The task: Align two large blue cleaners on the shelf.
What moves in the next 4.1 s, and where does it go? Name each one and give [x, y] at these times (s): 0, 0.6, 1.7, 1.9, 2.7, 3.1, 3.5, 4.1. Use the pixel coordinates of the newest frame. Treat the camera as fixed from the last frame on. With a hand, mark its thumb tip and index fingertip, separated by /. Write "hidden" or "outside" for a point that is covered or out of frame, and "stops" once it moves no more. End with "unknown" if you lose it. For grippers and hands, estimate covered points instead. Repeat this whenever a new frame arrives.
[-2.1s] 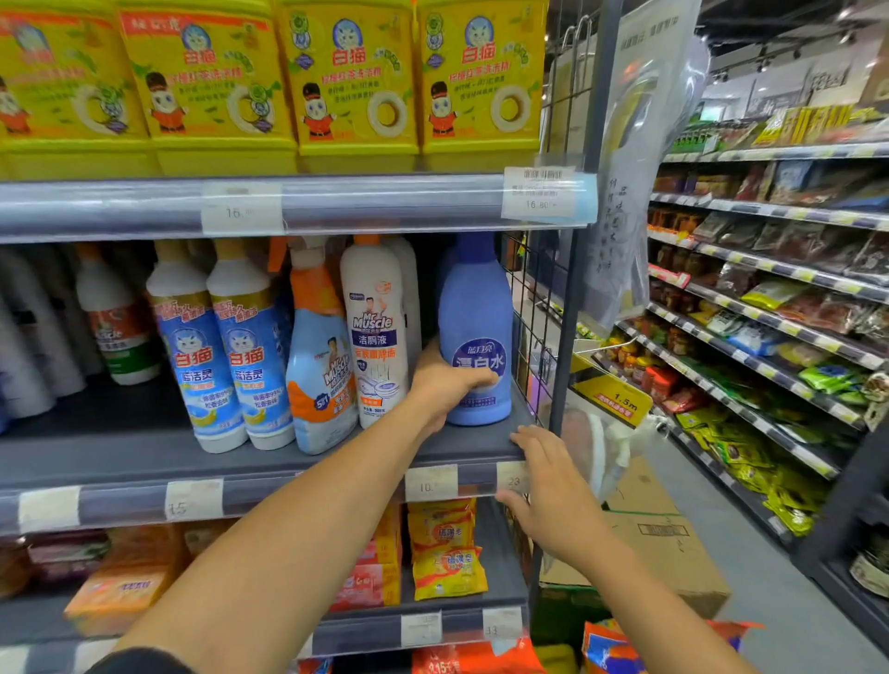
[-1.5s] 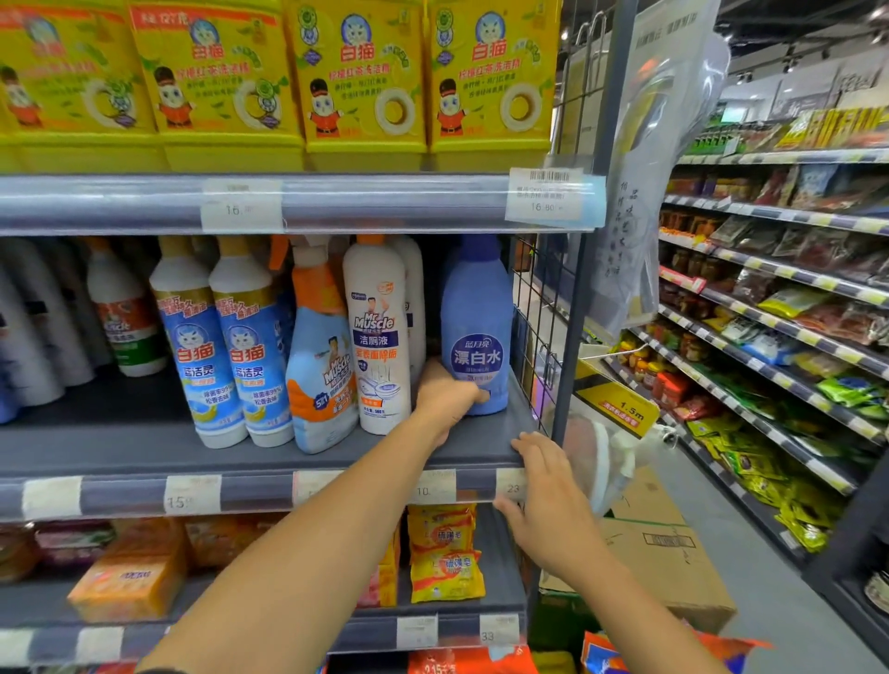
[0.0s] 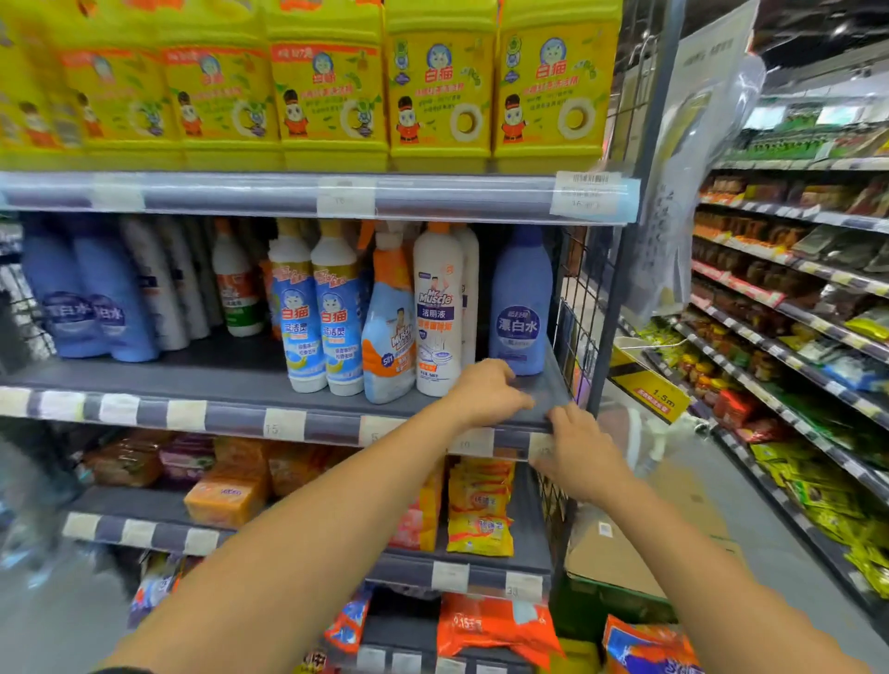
large blue bleach bottle: [62, 292] [62, 292] [22, 285] [49, 290] [59, 290] [33, 288] [3, 334] [191, 457]
large blue bleach bottle: [115, 295] [115, 295] [87, 289] [111, 293] [126, 295] [118, 297] [108, 331] [325, 458]
left hand: [531, 403]/[511, 384] [265, 524]/[270, 470] [47, 347]/[30, 306] [67, 327]/[36, 306] [86, 318]/[73, 307] [58, 305]/[52, 299] [28, 352]/[30, 349] [208, 490]/[209, 472]
right hand: [530, 453]/[547, 425] [353, 502]/[364, 458] [61, 345]/[104, 329] [74, 321]/[130, 317] [92, 320]/[135, 317] [87, 321]/[110, 316] [65, 356]/[96, 353] [285, 508]/[311, 488]

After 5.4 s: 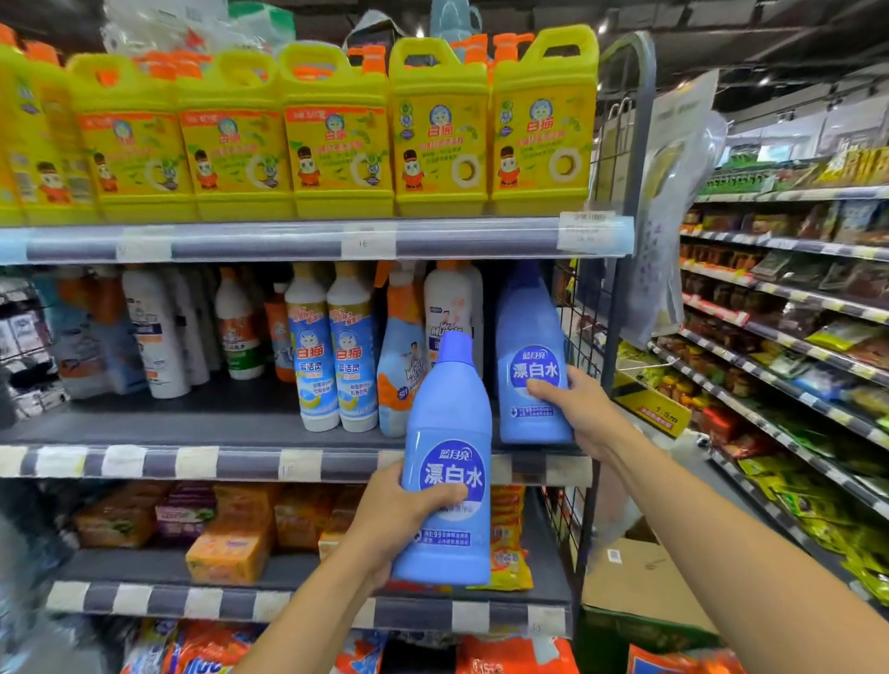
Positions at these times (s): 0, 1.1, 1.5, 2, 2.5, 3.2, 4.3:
large blue bleach bottle: [449, 466] [471, 450] [485, 445] [519, 426] [539, 382] [533, 353] [534, 354]
large blue bleach bottle: [532, 359] [534, 344] [532, 341] [532, 327] hidden hidden hidden
left hand: [468, 497]/[454, 480] [488, 490]/[468, 470] [503, 487]/[481, 468] [529, 461]/[514, 445] [550, 420]/[537, 395] [544, 394]/[523, 362] [540, 424]/[518, 392]
right hand: [522, 385]/[530, 374] [522, 382]/[540, 358] [523, 379]/[541, 356] [525, 378]/[547, 360] [549, 403]/[544, 394] [552, 471]/[567, 424] [545, 477]/[564, 426]

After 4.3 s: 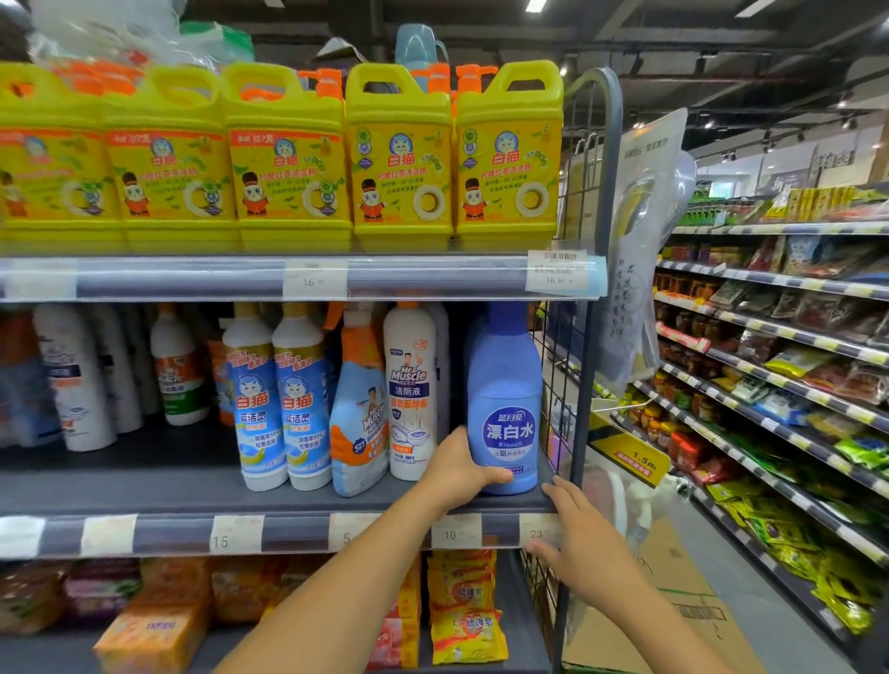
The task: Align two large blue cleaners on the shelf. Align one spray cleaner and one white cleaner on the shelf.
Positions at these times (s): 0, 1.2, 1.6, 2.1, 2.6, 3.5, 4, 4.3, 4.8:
left hand: [512, 476]/[489, 438] [174, 632]/[193, 579] [182, 601]/[207, 561] [344, 498]/[334, 454] [355, 452]/[347, 444] [358, 445]/[351, 441] [373, 446]/[354, 440] [388, 447]/[361, 436] [384, 450]/[358, 442]
right hand: [519, 536]/[538, 476] [354, 578]/[368, 531] [331, 543]/[358, 502] [369, 491]/[408, 441] [396, 424]/[426, 407] [400, 416]/[428, 401] [400, 419]/[425, 404] [389, 436]/[419, 411] [390, 438]/[415, 418]

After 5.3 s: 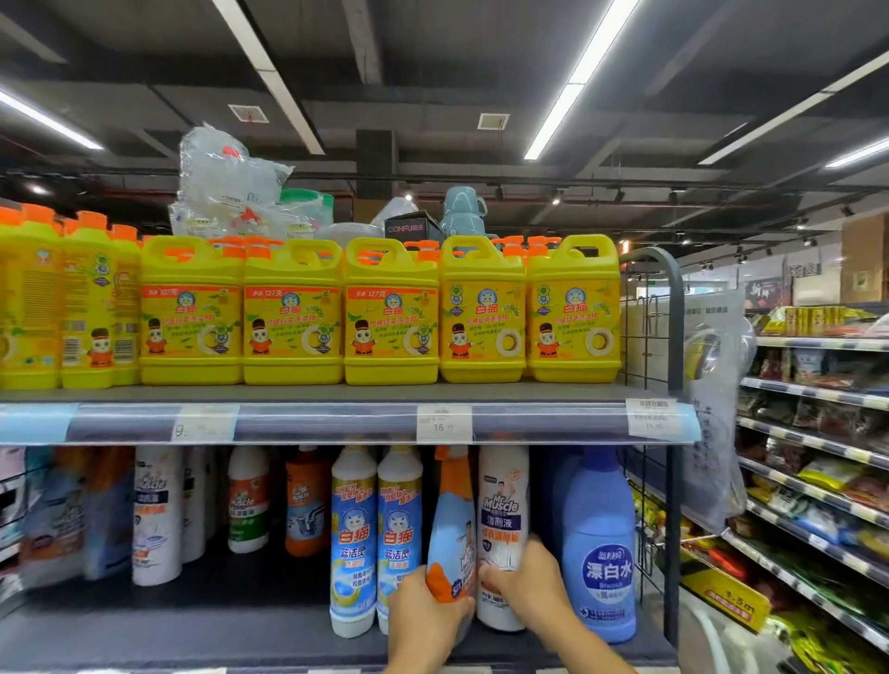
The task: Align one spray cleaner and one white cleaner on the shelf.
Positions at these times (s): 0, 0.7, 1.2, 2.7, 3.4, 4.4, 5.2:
blue and orange spray cleaner: [451, 545] [463, 553] [460, 559] outside outside [44, 543] [37, 536]
white Mr Muscle cleaner bottle: [503, 531] [520, 542] [525, 549] outside outside [102, 539] [119, 527]
left hand: [475, 597]/[450, 578] [478, 607]/[462, 567] [460, 624]/[464, 583] outside outside [19, 583]/[24, 554] [73, 586]/outside
right hand: [479, 574]/[503, 552] [503, 574]/[526, 554] [508, 593]/[525, 568] outside outside [82, 586]/[110, 558] [96, 586]/[137, 546]

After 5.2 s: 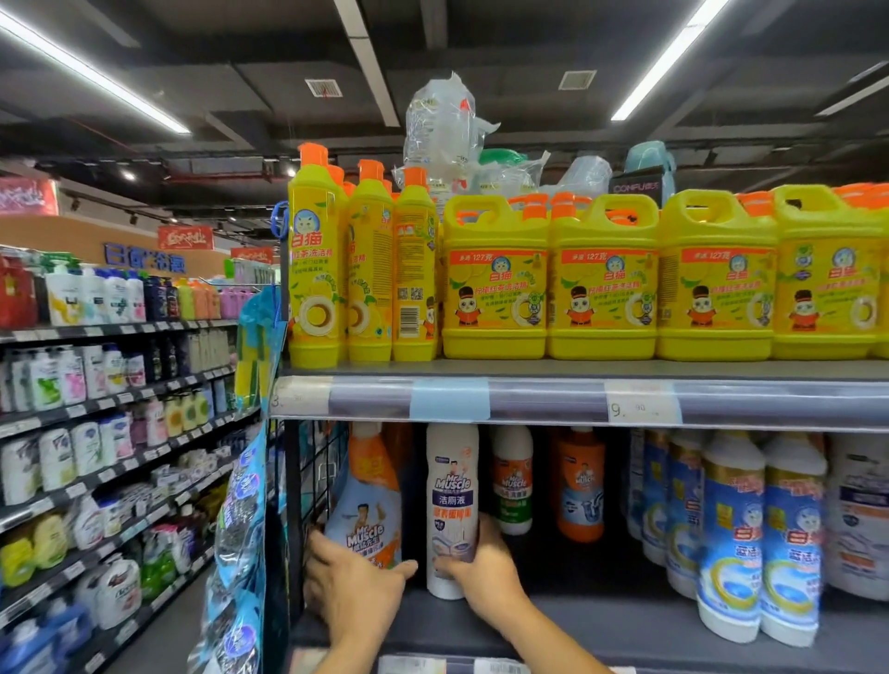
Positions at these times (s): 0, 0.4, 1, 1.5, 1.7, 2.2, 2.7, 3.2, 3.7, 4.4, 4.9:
white Mr Muscle cleaner bottle: [451, 507] [452, 506] [450, 504] [448, 496] [450, 495] [457, 488] stops
blue and orange spray cleaner: [819, 514] [819, 514] [819, 514] [819, 514] [819, 514] [819, 514] [819, 514] [819, 514] [820, 504] [829, 510] outside
white Mr Muscle cleaner bottle: [861, 514] [861, 514] [861, 514] [861, 514] [861, 514] [861, 514] [861, 514] [861, 514] [863, 496] [878, 510] outside
left hand: [423, 565]/[316, 537] [415, 561]/[317, 531] [411, 557]/[322, 515] [411, 550]/[334, 511] [407, 554]/[344, 543] [611, 613]/[594, 588] outside outside/[830, 549] [863, 576]/[785, 537] [862, 553]/[809, 539] outside
right hand: [437, 566]/[456, 526] [439, 580]/[464, 537] [443, 577]/[466, 537] [442, 570]/[468, 543] [449, 568]/[470, 547] [663, 650]/[649, 606] outside outside [842, 543]/[858, 537] [860, 544]/[882, 541] outside

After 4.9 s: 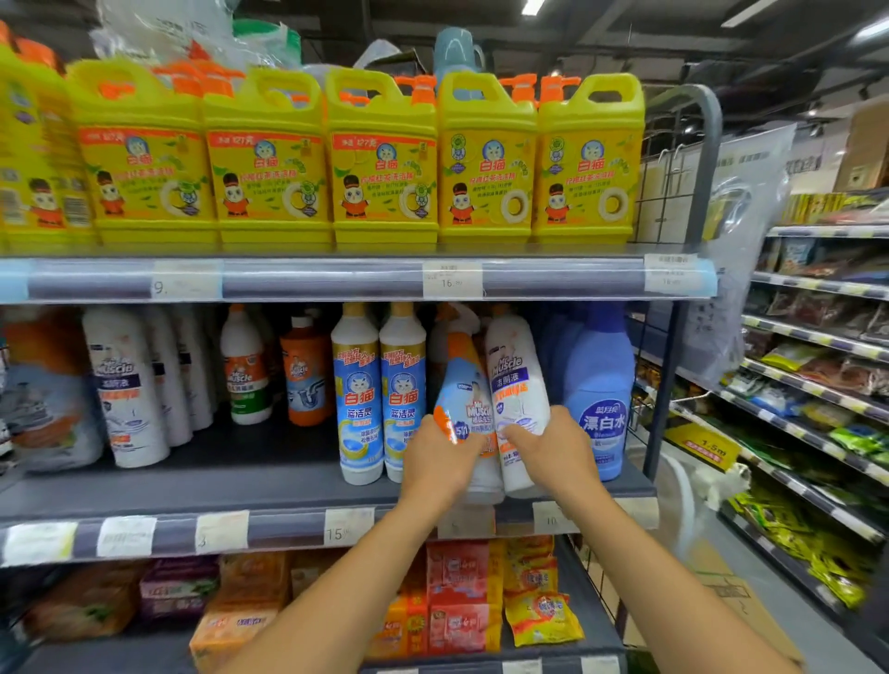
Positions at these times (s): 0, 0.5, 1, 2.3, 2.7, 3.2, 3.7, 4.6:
blue and orange spray cleaner: [465, 414] [406, 540] [59, 597] [7, 420] [21, 414] [24, 416] [23, 413] [26, 422]
white Mr Muscle cleaner bottle: [520, 400] [505, 528] [218, 575] [52, 422] [61, 402] [74, 401] [85, 399] [84, 406]
left hand: [480, 432]/[462, 429] [427, 567]/[419, 540] [63, 649]/[109, 602] [4, 440]/[4, 422] [17, 437]/[16, 420] [14, 439]/[6, 421] [1, 447]/[14, 424] outside/[23, 448]
right hand: [505, 423]/[531, 421] [495, 535]/[490, 533] [222, 620]/[243, 582] [58, 447]/[86, 431] [60, 440]/[87, 414] [68, 449]/[106, 415] [75, 467]/[119, 430] [85, 470]/[132, 442]

